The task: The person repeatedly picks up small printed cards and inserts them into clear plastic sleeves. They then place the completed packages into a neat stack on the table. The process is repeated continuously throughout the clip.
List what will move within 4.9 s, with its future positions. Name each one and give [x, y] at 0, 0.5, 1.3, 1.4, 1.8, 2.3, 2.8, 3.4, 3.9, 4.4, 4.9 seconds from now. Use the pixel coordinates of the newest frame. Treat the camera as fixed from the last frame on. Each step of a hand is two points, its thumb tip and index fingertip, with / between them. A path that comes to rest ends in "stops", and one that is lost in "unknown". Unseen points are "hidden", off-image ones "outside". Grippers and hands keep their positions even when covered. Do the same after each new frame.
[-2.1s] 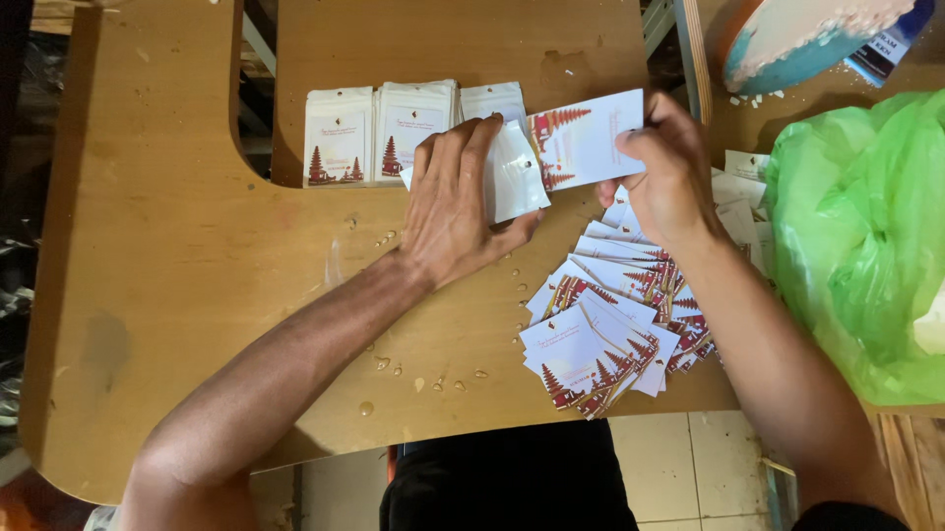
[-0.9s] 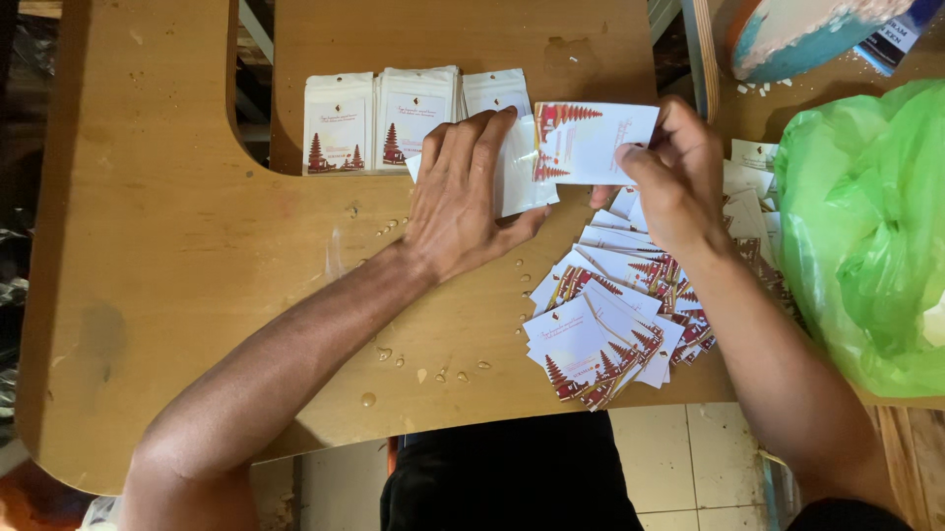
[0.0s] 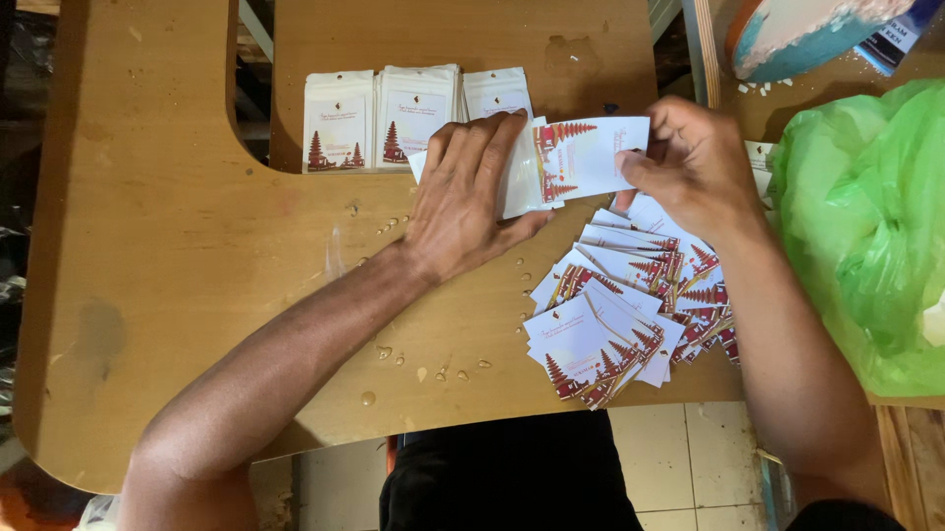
printed card with red temple design: [592, 156] [580, 167] [550, 185] [549, 186] [554, 181] [565, 176] [558, 187] [547, 187] [536, 185] [547, 186] [538, 273]
clear plastic sleeve with white backing: [502, 174] [503, 180] [511, 189] [513, 189] [525, 185] [543, 178] [552, 190] [554, 190] [557, 188] [561, 174] [544, 256]
left hand: [552, 211]/[517, 115] [554, 214]/[523, 126] [563, 232]/[542, 143] [568, 235]/[546, 143] [567, 225]/[526, 119] [519, 164]/[508, 172] [531, 182]/[523, 189] [526, 190]/[521, 196] [530, 182]/[528, 178] [505, 169]/[516, 197] [540, 206]/[520, 240]
right hand: [613, 160]/[630, 157] [604, 170]/[630, 169] [570, 195]/[590, 192] [567, 196]/[586, 194] [568, 191]/[584, 197] [584, 190]/[584, 173] [564, 198]/[577, 192] [576, 190]/[609, 211] [569, 180]/[579, 178] [607, 146]/[608, 151] [557, 214]/[568, 227]

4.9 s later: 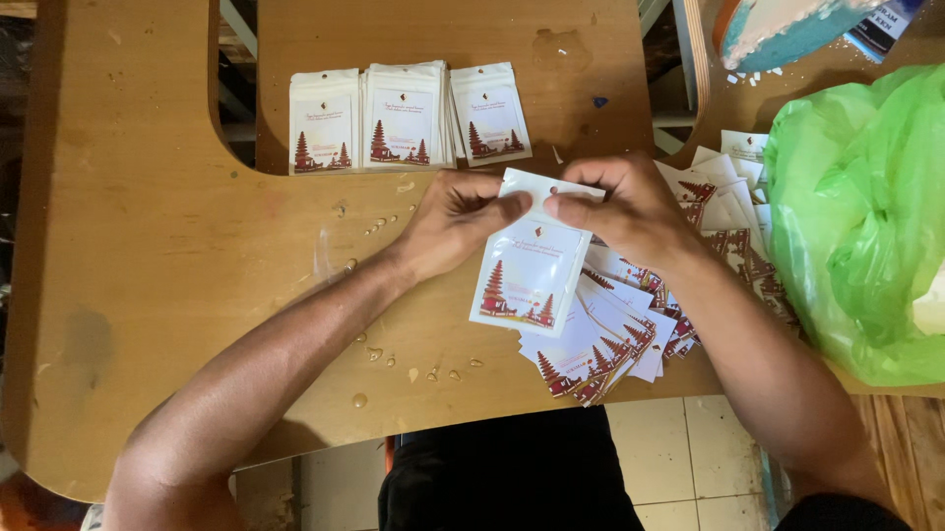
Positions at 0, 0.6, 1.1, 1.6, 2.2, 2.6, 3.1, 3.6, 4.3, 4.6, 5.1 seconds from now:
printed card with red temple design: [529, 270] [532, 255] [530, 260] [531, 238] [558, 184] [587, 85] [509, 113] [490, 123] [486, 122] [489, 114] [489, 114]
clear plastic sleeve with white backing: [534, 252] [536, 239] [533, 244] [533, 222] [562, 164] [595, 62] [509, 99] [490, 111] stops
left hand: [529, 202]/[510, 237] [521, 192]/[518, 224] [522, 188]/[517, 223] [513, 166]/[499, 214] [479, 145]/[502, 206] [558, 259]/[528, 235] [561, 282]/[529, 240] [562, 283]/[529, 239] [558, 278]/[530, 240] [558, 280]/[525, 238] [571, 263]/[545, 244]
right hand: [547, 210]/[559, 222] [538, 200]/[543, 216] [535, 193]/[547, 217] [549, 167]/[573, 206] [606, 125]/[603, 128] [641, 25]/[633, 29] [541, 62]/[536, 64] [516, 103]/[524, 79] [506, 113]/[519, 74] [529, 56]/[536, 35] [743, 135]/[751, 109]

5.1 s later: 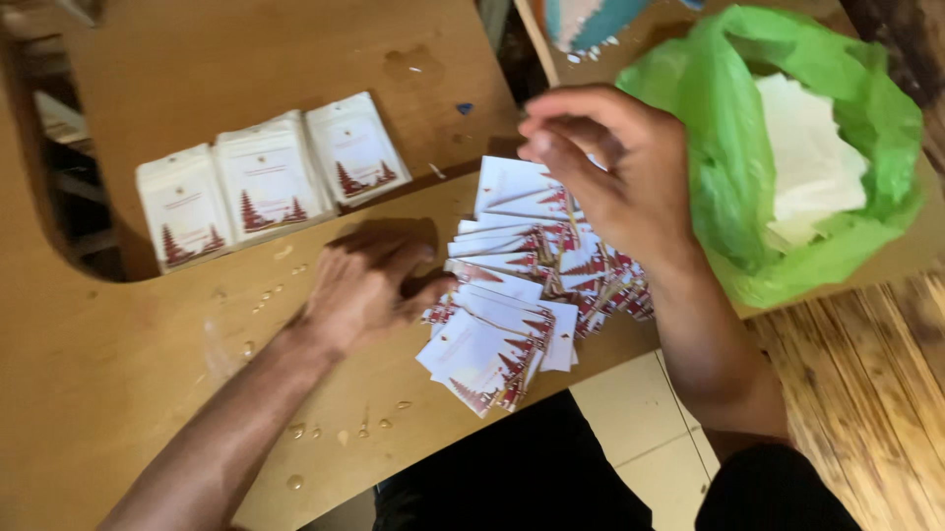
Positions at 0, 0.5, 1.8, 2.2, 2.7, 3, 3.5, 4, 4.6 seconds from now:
clear plastic sleeve with white backing: hidden hidden hidden [411, 209] [370, 210] [368, 224] [380, 238] [368, 232] [368, 233]
left hand: [454, 283]/[427, 270] [438, 275]/[419, 263] [437, 275]/[415, 270] [435, 275]/[416, 250] [431, 313]/[404, 312] [438, 311]/[418, 282] [437, 268]/[361, 179] [426, 265]/[351, 180] [416, 258]/[356, 189]
right hand: [538, 139]/[539, 112] [874, 119]/[885, 105] unknown

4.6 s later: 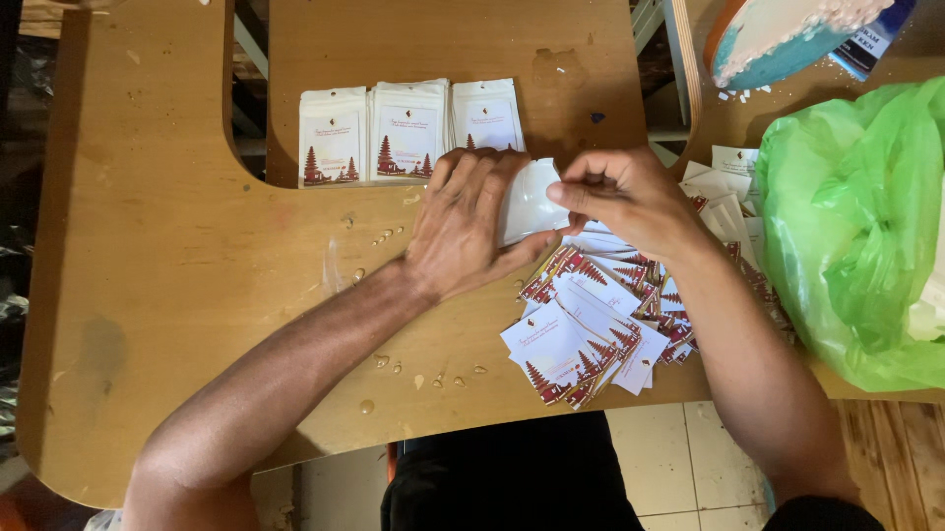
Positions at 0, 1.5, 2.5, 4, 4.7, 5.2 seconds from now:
printed card with red temple design: hidden [633, 184] [624, 190] [612, 196] stops
right hand: [557, 195]/[558, 204] [577, 260]/[583, 252] [620, 159]/[612, 134] [598, 181]/[584, 151] stops

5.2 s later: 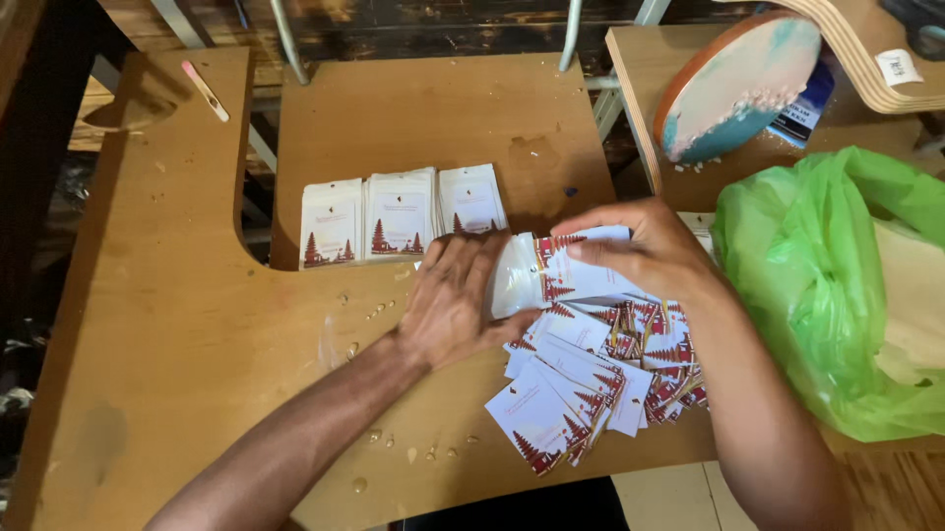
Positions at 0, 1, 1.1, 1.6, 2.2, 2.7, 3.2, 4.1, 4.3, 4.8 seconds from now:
printed card with red temple design: [585, 264] [566, 269] [566, 269] [567, 271] [561, 268] [565, 274] [553, 267] [568, 260] [565, 253] [562, 250]
clear plastic sleeve with white backing: [496, 277] [489, 282] [490, 282] [490, 283] [485, 278] [492, 285] [488, 278] [499, 258] [499, 250] [496, 248]
left hand: [539, 314]/[505, 231] [539, 314]/[508, 238] [537, 314]/[508, 240] [537, 315]/[509, 243] [538, 309]/[504, 231] [541, 319]/[509, 240] [538, 314]/[507, 239] [471, 237]/[440, 204] [493, 257]/[467, 214] [492, 260]/[461, 218]
right hand: [569, 252]/[556, 229] [551, 261]/[547, 231] [552, 261]/[548, 232] [550, 262]/[551, 236] [546, 256]/[549, 232] [552, 262]/[551, 238] [541, 264]/[543, 239] [546, 250]/[563, 252] [541, 239]/[559, 246] [540, 234]/[553, 258]

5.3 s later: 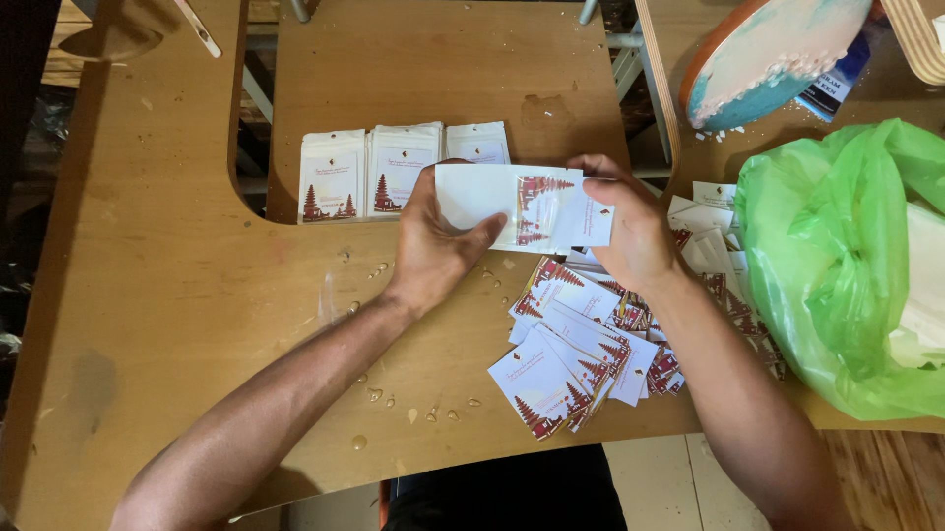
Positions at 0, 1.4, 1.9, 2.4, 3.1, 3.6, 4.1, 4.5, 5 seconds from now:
printed card with red temple design: [565, 211] [521, 213] [507, 222] [510, 201] [529, 302] [528, 290] [522, 283] [521, 253] [592, 172]
clear plastic sleeve with white backing: [508, 208] [512, 212] [525, 224] [523, 195] [532, 287] [531, 277] [522, 268] [520, 238] [594, 157]
left hand: [505, 218]/[475, 169] [506, 225]/[479, 178] [516, 231]/[499, 190] [489, 204]/[486, 193] [525, 240]/[519, 265] [513, 227]/[501, 263] [500, 216]/[492, 251] [487, 200]/[489, 233] [528, 254]/[522, 262]
right hand: [592, 191]/[567, 163] [543, 227]/[555, 239] [537, 228]/[558, 242] [565, 192]/[562, 185] [528, 246]/[546, 265] [527, 235]/[537, 253] [534, 220]/[539, 235] [545, 216]/[545, 226] [624, 124]/[620, 126]

